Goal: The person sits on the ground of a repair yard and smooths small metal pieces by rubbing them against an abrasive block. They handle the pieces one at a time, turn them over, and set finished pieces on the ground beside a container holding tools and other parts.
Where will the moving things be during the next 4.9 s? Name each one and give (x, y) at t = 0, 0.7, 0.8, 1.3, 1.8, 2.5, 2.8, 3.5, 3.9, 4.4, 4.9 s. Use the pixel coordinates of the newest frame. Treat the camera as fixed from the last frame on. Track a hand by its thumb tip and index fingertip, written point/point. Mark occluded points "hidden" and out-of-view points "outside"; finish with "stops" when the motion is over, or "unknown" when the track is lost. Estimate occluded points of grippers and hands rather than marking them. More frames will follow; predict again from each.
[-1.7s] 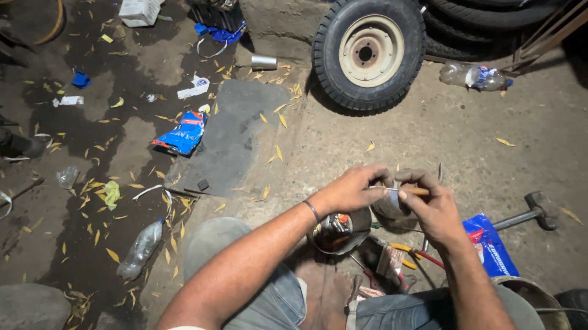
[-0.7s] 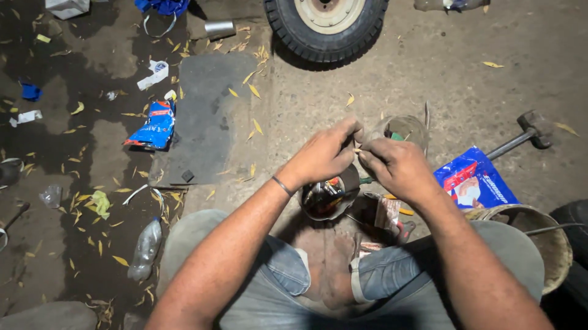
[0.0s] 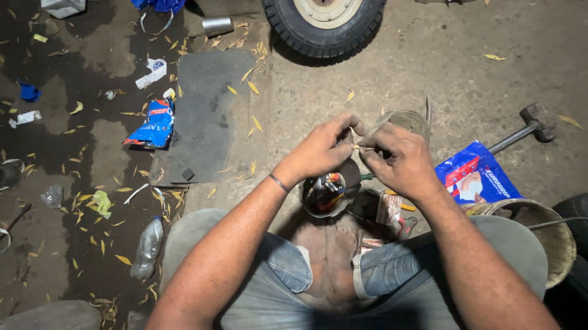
small brass valve piece: (355, 146) (359, 138) (358, 139) (366, 144) (357, 143) (346, 142) (342, 139) (331, 143) hidden hidden hidden
left hand: (348, 148)/(359, 132) (358, 143)/(363, 136) (359, 144)/(363, 136) (360, 148)/(362, 137) (359, 151)/(361, 140) (345, 144)/(345, 138) (345, 144)/(342, 139) (329, 143)/(327, 137) (324, 140)/(329, 126) (327, 134)/(330, 118) (339, 144)/(341, 136)
right hand: (365, 154)/(366, 144) (376, 148)/(377, 138) (376, 150)/(375, 139) (375, 151)/(377, 140) (370, 151)/(377, 149) (357, 140)/(360, 135) (358, 138)/(357, 136) (349, 143)/(349, 134) (348, 155)/(351, 144) (340, 155)/(345, 143) (349, 167)/(346, 148)

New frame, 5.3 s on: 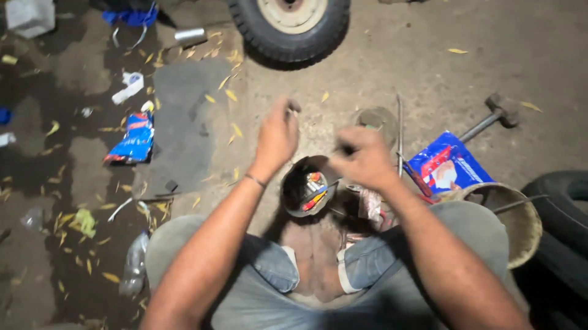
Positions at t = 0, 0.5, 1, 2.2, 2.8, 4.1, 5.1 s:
small brass valve piece: hidden (313, 142) (323, 148) (321, 146) (335, 135) (333, 144) (330, 148)
left hand: (299, 114)/(300, 107) (314, 124)/(317, 120) (319, 131)/(319, 126) (321, 132)/(322, 128) (325, 133)/(327, 127) (331, 148)/(331, 139) (330, 154)/(328, 148)
right hand: (337, 154)/(347, 144) (327, 149)/(328, 139) (326, 154)/(340, 150) (328, 150)/(333, 145) (344, 140)/(346, 137) (341, 148)/(347, 140) (341, 152)/(348, 142)

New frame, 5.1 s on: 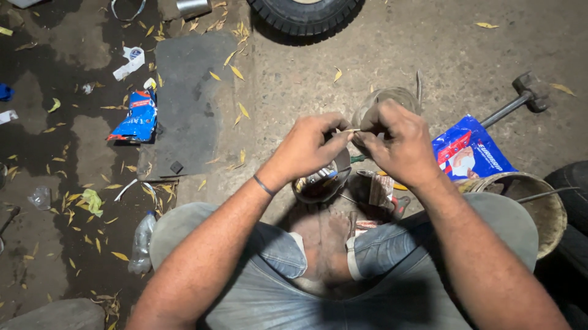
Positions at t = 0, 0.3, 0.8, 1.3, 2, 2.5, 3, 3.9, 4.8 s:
left hand: (348, 137)/(347, 131) (342, 140)/(342, 130) (348, 137)/(344, 135) (345, 134)/(344, 125) (347, 137)/(341, 122) (349, 136)/(341, 129) (345, 132)/(337, 126) (348, 139)/(343, 121) (344, 115)/(346, 115)
right hand: (361, 135)/(370, 124) (355, 139)/(360, 132) (361, 132)/(366, 121) (360, 132)/(362, 128) (365, 129)/(365, 123) (357, 132)/(376, 127) (360, 128)/(361, 121) stops

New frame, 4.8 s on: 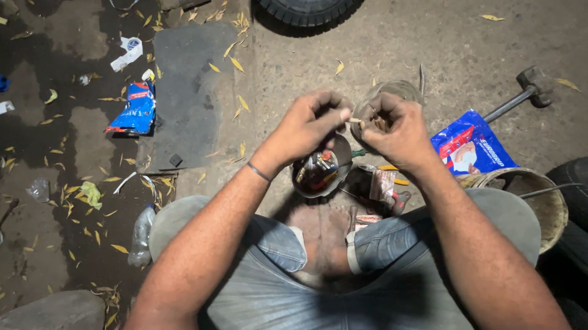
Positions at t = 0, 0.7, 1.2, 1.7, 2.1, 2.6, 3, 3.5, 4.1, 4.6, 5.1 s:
small brass valve piece: (355, 120) (341, 125) hidden hidden hidden hidden hidden hidden hidden hidden hidden
dark cut-open parts container: (322, 169) (322, 169) (322, 169) (322, 169) (328, 163) (318, 157) (320, 157) (324, 151) (319, 166) (325, 165) (325, 165)
left hand: (346, 110)/(348, 111) (343, 101)/(344, 103) (302, 90)/(296, 95) (279, 116)/(271, 112) (306, 160)/(301, 143) (294, 153)/(294, 141) (301, 157)/(297, 149) (300, 150)/(301, 147) (312, 146)/(315, 131) (330, 134)/(330, 123) (306, 135)/(302, 125)
right hand: (367, 128)/(366, 119) (352, 131)/(358, 122) (426, 95)/(430, 86) (445, 104)/(446, 94) (419, 106)/(415, 97) (412, 112)/(410, 102) (310, 160)/(305, 150) (290, 135)/(303, 141) (326, 147)/(334, 138) (379, 112)/(380, 119) (366, 131)/(382, 133)

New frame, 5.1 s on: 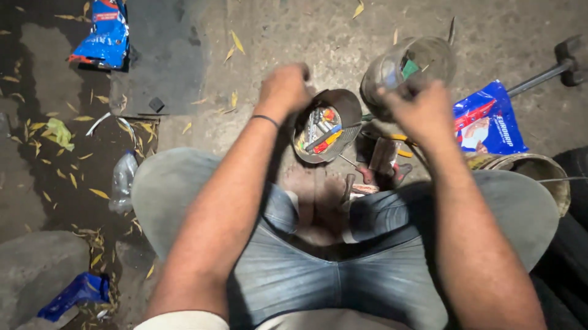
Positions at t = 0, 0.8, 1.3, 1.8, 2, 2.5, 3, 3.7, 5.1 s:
dark cut-open parts container: (326, 126) (323, 132) (338, 145) (334, 143) (336, 137) (328, 142) (311, 142) (311, 150) (303, 163)
left hand: (309, 91)/(306, 77) (296, 129)/(294, 122) (320, 146)/(323, 140) (336, 131)/(337, 130) (324, 140)/(328, 132) (305, 149)/(305, 147) (307, 141)/(306, 136) (314, 150)/(314, 151) unknown
right hand: (382, 95)/(400, 99) (345, 146)/(354, 134) (351, 125)/(360, 108) (359, 129)/(353, 113) (355, 118)/(359, 109) (347, 126)/(352, 119) (335, 127)/(338, 117) (337, 154)/(344, 133) (334, 161)/(334, 148)

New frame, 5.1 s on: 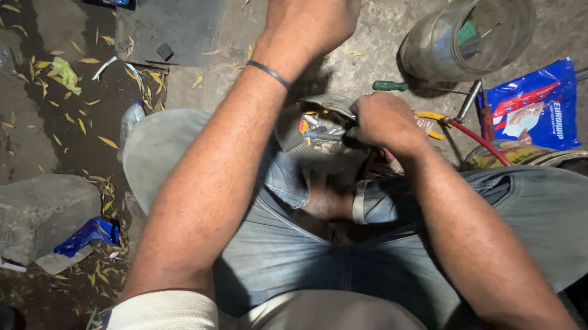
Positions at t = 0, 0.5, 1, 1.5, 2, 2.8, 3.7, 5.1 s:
dark cut-open parts container: (322, 133) (364, 112) (339, 95) (352, 92) (353, 91) (361, 93) (354, 114) (354, 114)
clear plastic jar: (465, 40) (465, 40) (465, 40) (465, 40) (465, 40) (465, 40) (417, 65) (424, 34)
right hand: (356, 135)/(358, 120) (381, 105)/(386, 90) (371, 96)/(387, 79) (383, 90)/(396, 75) (387, 90)/(395, 75) (383, 89)/(393, 78) (382, 105)/(386, 100) (408, 56)/(425, 53)

